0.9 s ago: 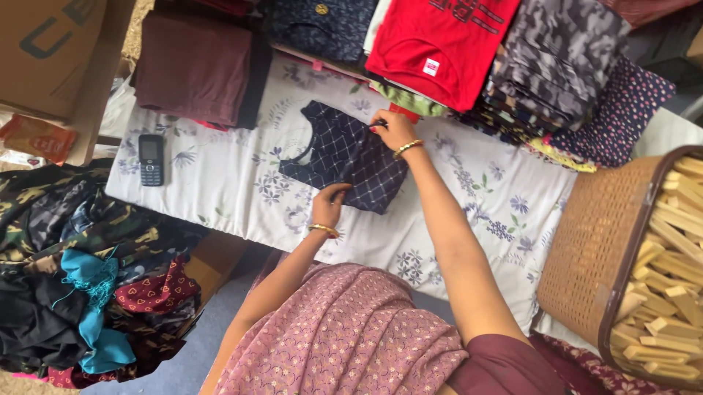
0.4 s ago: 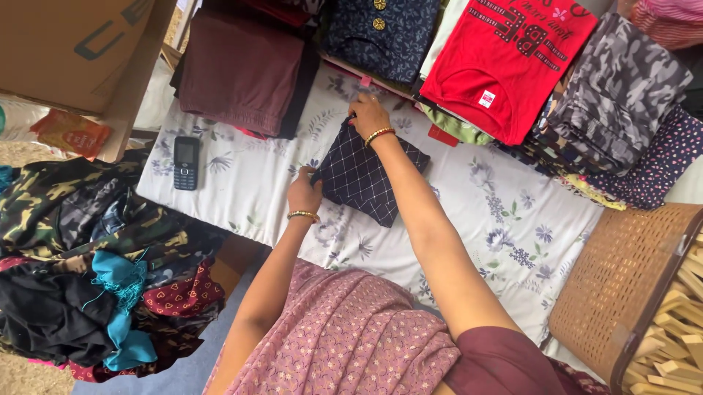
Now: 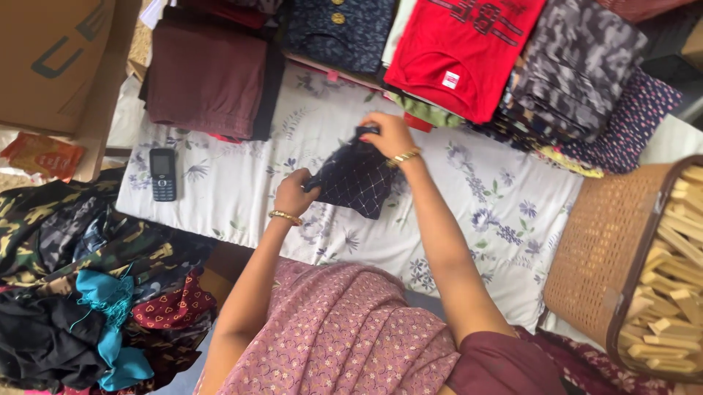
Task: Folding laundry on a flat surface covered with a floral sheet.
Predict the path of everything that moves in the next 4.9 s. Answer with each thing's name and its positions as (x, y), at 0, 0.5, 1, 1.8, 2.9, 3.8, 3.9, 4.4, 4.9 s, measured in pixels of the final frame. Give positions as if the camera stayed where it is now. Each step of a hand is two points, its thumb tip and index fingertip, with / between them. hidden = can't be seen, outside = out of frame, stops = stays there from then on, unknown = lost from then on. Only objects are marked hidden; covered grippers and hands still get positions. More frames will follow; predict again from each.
navy checked garment with buttons: (351, 178) (471, 181) (431, 212) (424, 205) (415, 211) stops
left hand: (317, 187)/(309, 179) (429, 168)/(440, 166) (381, 232)/(390, 235) (428, 166)/(418, 150) (397, 178)/(394, 173) (410, 182)/(404, 189) (413, 185)/(406, 190) (403, 188)/(395, 181) (400, 211)/(401, 185)
right hand: (365, 139)/(364, 124) (512, 196)/(517, 184) (445, 258)/(446, 252) (476, 188)/(479, 185) (461, 220)/(463, 216) (460, 215)/(453, 217) (458, 216)/(452, 217) (454, 221)/(455, 221) (440, 243)/(446, 234)

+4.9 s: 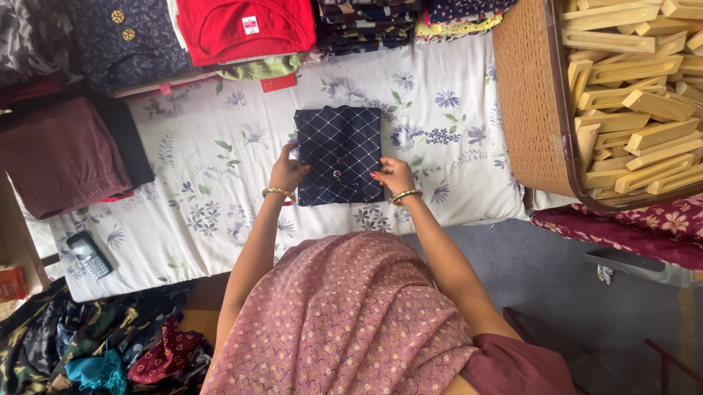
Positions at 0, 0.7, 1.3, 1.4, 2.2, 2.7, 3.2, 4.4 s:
left hand: (308, 166)/(295, 143) (309, 179)/(295, 146) (340, 140)/(337, 113) (339, 140)/(331, 110) (331, 145)/(311, 108) (315, 191)/(303, 165) (340, 199)/(342, 174) (323, 186)/(307, 164)
right hand: (372, 172)/(378, 160) (377, 181)/(383, 164) (343, 140)/(345, 111) (344, 139)/(349, 107) (349, 134)/(357, 101) (377, 192)/(378, 165) (374, 188)/(374, 163) (375, 189)/(379, 158)

